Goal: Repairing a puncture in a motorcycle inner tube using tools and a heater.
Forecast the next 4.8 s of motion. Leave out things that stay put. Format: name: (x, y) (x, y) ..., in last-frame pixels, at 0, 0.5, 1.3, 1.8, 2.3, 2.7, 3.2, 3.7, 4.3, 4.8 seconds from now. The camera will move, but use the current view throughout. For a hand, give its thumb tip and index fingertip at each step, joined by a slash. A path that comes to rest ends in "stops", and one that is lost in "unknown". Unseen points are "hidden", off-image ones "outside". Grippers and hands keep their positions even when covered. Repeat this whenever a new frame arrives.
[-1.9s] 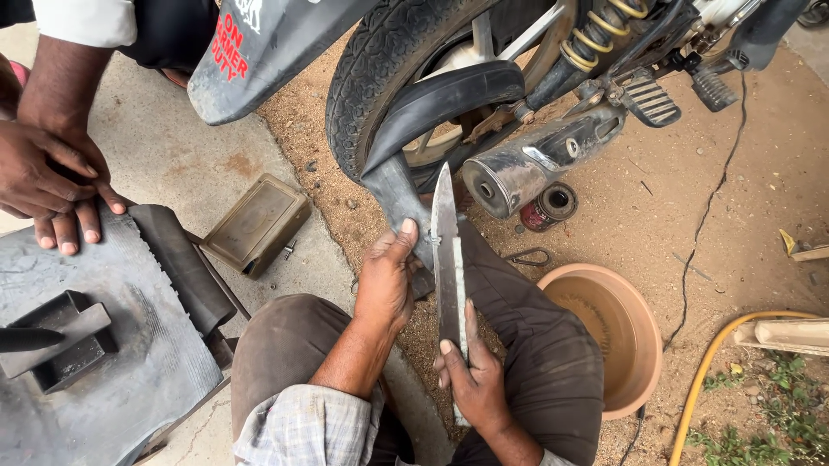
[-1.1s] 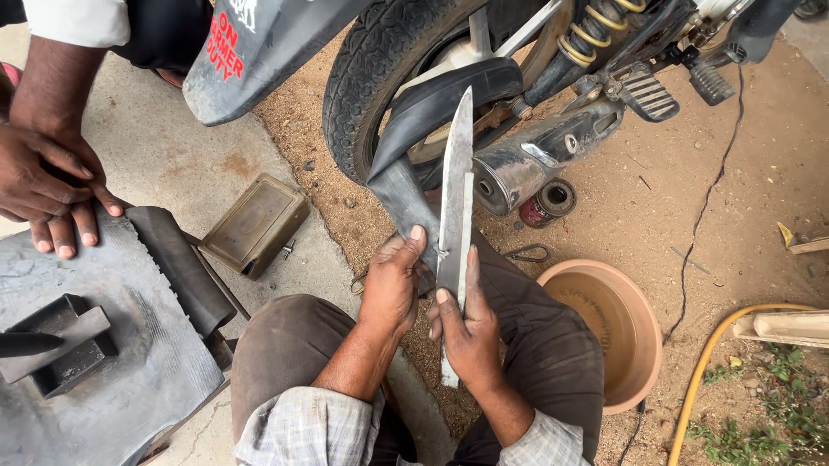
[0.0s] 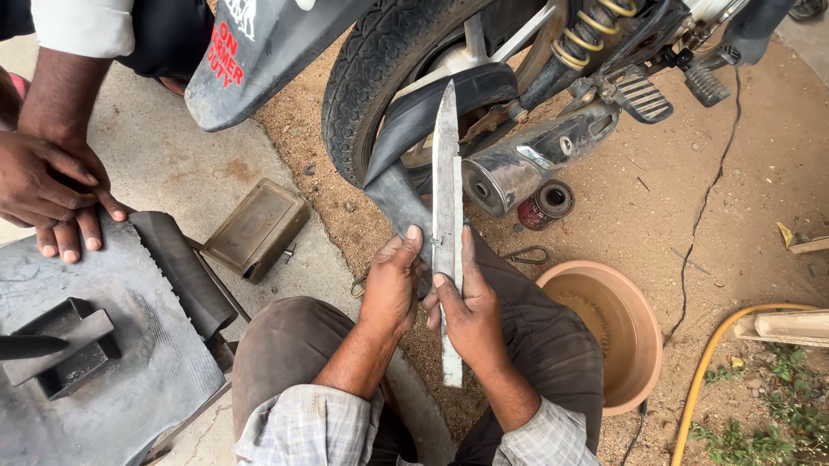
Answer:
long steel knife: (448, 228) (449, 224) (460, 217) (448, 264) (463, 249) (456, 258) (448, 283) (449, 268) (448, 249) (453, 218)
left hand: (412, 229)/(430, 244) (430, 239)/(433, 244) (425, 236)/(422, 253) (421, 235)/(422, 249) (411, 228)/(419, 245) (409, 229)/(424, 237) (408, 226)/(421, 229) (414, 227)/(425, 229) (417, 229)/(427, 234) (423, 231)/(431, 243)
right hand: (436, 280)/(466, 231) (437, 280)/(467, 229) (443, 276)/(477, 231) (431, 324)/(466, 281) (450, 308)/(480, 265) (443, 316)/(474, 273) (440, 343)/(466, 295) (439, 324)/(466, 277) (436, 299)/(466, 252) (441, 265)/(470, 218)

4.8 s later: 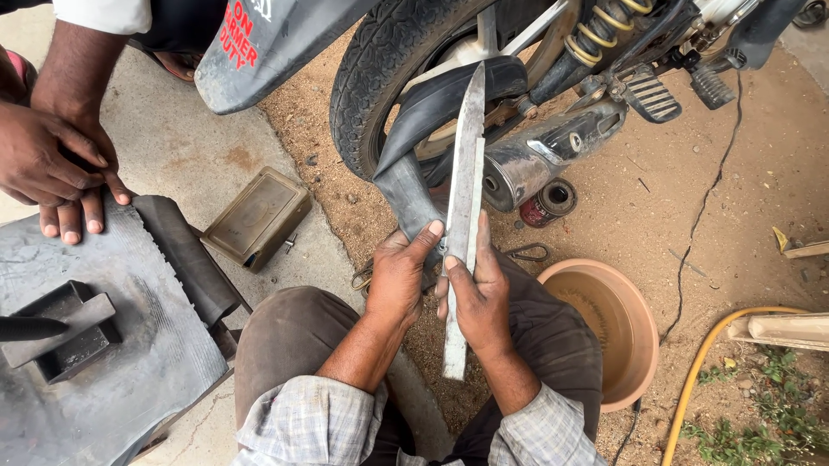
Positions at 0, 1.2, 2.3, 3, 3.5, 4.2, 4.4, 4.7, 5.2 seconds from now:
long steel knife: (464, 215) (464, 208) (445, 281) (453, 205) (441, 260) (442, 249) stops
black rubber inner tube: (399, 155) (398, 151) (389, 154) (393, 150) (389, 143) stops
left hand: (435, 227)/(442, 238) (416, 219)/(432, 229) (403, 213)/(425, 211) (385, 203)/(426, 217) (371, 193)/(413, 191) (406, 220)/(413, 203) (420, 248)/(422, 198) (415, 222)/(419, 203) (416, 244)/(420, 205)
right hand: (451, 261)/(480, 215) (447, 268)/(483, 221) (439, 340)/(463, 292) (444, 260)/(474, 211) (439, 320)/(462, 270) (446, 306)/(458, 257) (448, 302)/(461, 253) (456, 302)/(464, 254) (455, 300)/(466, 254)

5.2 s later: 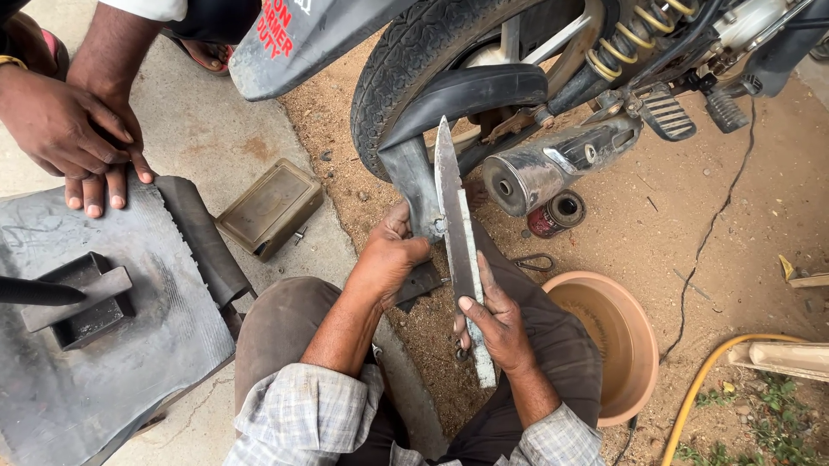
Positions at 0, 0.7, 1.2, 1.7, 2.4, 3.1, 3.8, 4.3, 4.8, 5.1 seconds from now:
long steel knife: (459, 249) (457, 216) (448, 212) (440, 275) (442, 205) (433, 199) (454, 196) (428, 208) (456, 200) (448, 207)
left hand: (430, 244)/(436, 206) (416, 207)/(434, 208) (402, 204)/(411, 214) (392, 199)/(408, 203) (398, 198)/(413, 212) (420, 215)/(416, 186) (413, 211)/(418, 189) (440, 228)/(434, 196) (408, 204)/(422, 193) (408, 207)/(421, 202)
right hand: (465, 302)/(477, 258) (451, 267)/(476, 218) (438, 275)/(468, 230) (437, 335)/(459, 287) (439, 262)/(464, 210) (429, 262)/(456, 209) (444, 255)/(474, 207) (427, 270)/(452, 214) (450, 260)/(479, 213) (440, 267)/(468, 217)

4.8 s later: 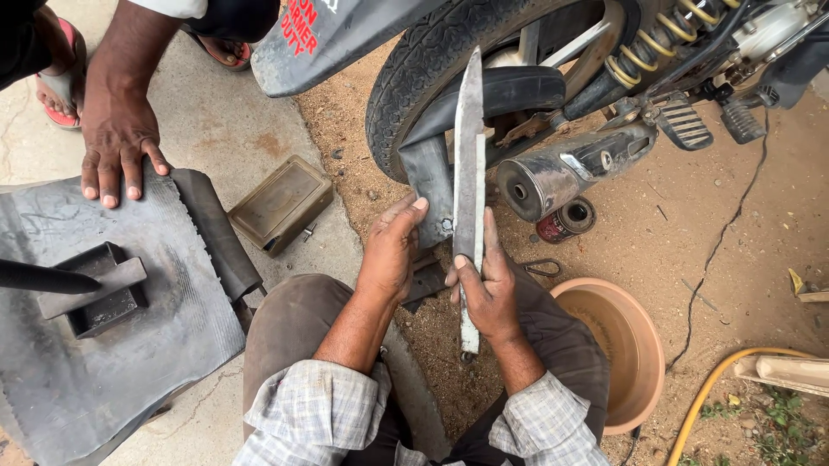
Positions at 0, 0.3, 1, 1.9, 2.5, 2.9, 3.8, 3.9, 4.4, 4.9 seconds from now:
long steel knife: (469, 198) (460, 206) (449, 237) (448, 237) (468, 206) (455, 203) (447, 227) (446, 234) (443, 262) (447, 272)
left hand: (421, 201)/(435, 190) (421, 204)/(433, 199) (417, 201)/(430, 190) (429, 216)/(435, 186) (431, 217)/(439, 192) (430, 218)/(439, 191) (418, 210)/(432, 190) (417, 209)/(431, 190) (410, 207)/(427, 188) (403, 199)/(420, 187)
right hand: (461, 259)/(491, 213) (451, 265)/(480, 216) (442, 297)/(469, 245) (444, 296)/(469, 246) (453, 271)/(484, 224) (448, 267)/(477, 218) (446, 291)/(470, 241) (445, 296)/(468, 247) (446, 322)/(465, 273) (452, 330)/(468, 279)

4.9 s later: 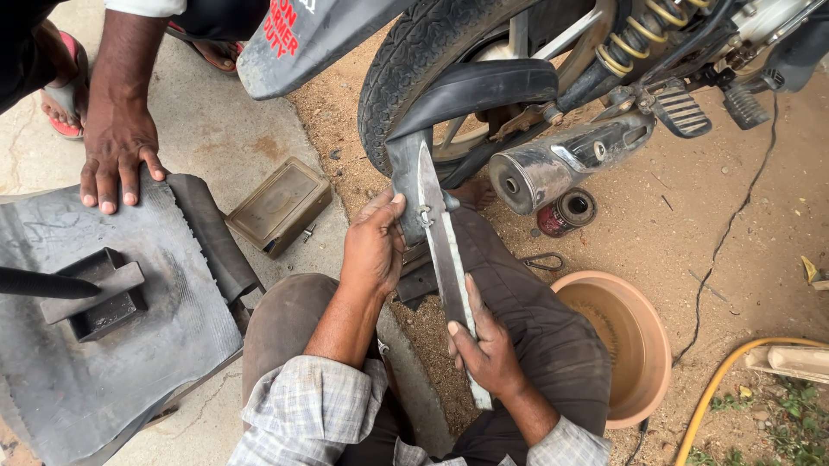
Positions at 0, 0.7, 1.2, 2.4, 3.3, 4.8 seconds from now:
long steel knife: (448, 268) (439, 229) (448, 263) (446, 202) (454, 272) (457, 271)
black rubber inner tube: (412, 132) (432, 126) (423, 129) (442, 114) (426, 133) (414, 134)
left hand: (401, 195)/(419, 183) (376, 184)/(421, 184) (385, 190)/(418, 195) (419, 196)/(438, 196) (402, 198)/(419, 195) (419, 198)/(427, 195)
right hand: (454, 326)/(470, 275) (447, 295)/(461, 239) (463, 323)/(471, 269) (454, 267)/(471, 213) (465, 330)/(476, 280) (470, 327)/(477, 276)

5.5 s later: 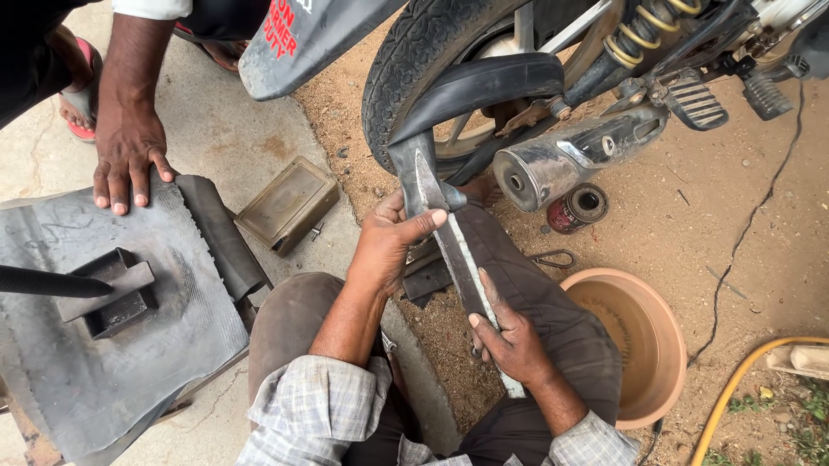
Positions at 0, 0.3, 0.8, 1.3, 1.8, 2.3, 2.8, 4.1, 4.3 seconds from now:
long steel knife: (461, 267) (461, 273) (455, 273) (446, 263) (447, 232) (457, 194) (451, 215) (465, 195) (454, 202)
left hand: (438, 216)/(436, 190) (448, 230)/(438, 186) (425, 205)/(434, 186) (421, 205)/(433, 185) (408, 195)/(417, 207) (408, 195)/(418, 230) (405, 192)/(420, 217) (419, 198)/(434, 222) (420, 198)/(443, 210)
right hand: (473, 322)/(483, 272) (466, 326)/(476, 275) (458, 325)/(473, 279) (439, 316)/(464, 267) (437, 281)/(466, 234) (451, 249)/(479, 199) (453, 273)/(475, 223) (451, 253)/(483, 207) (444, 262)/(477, 215)

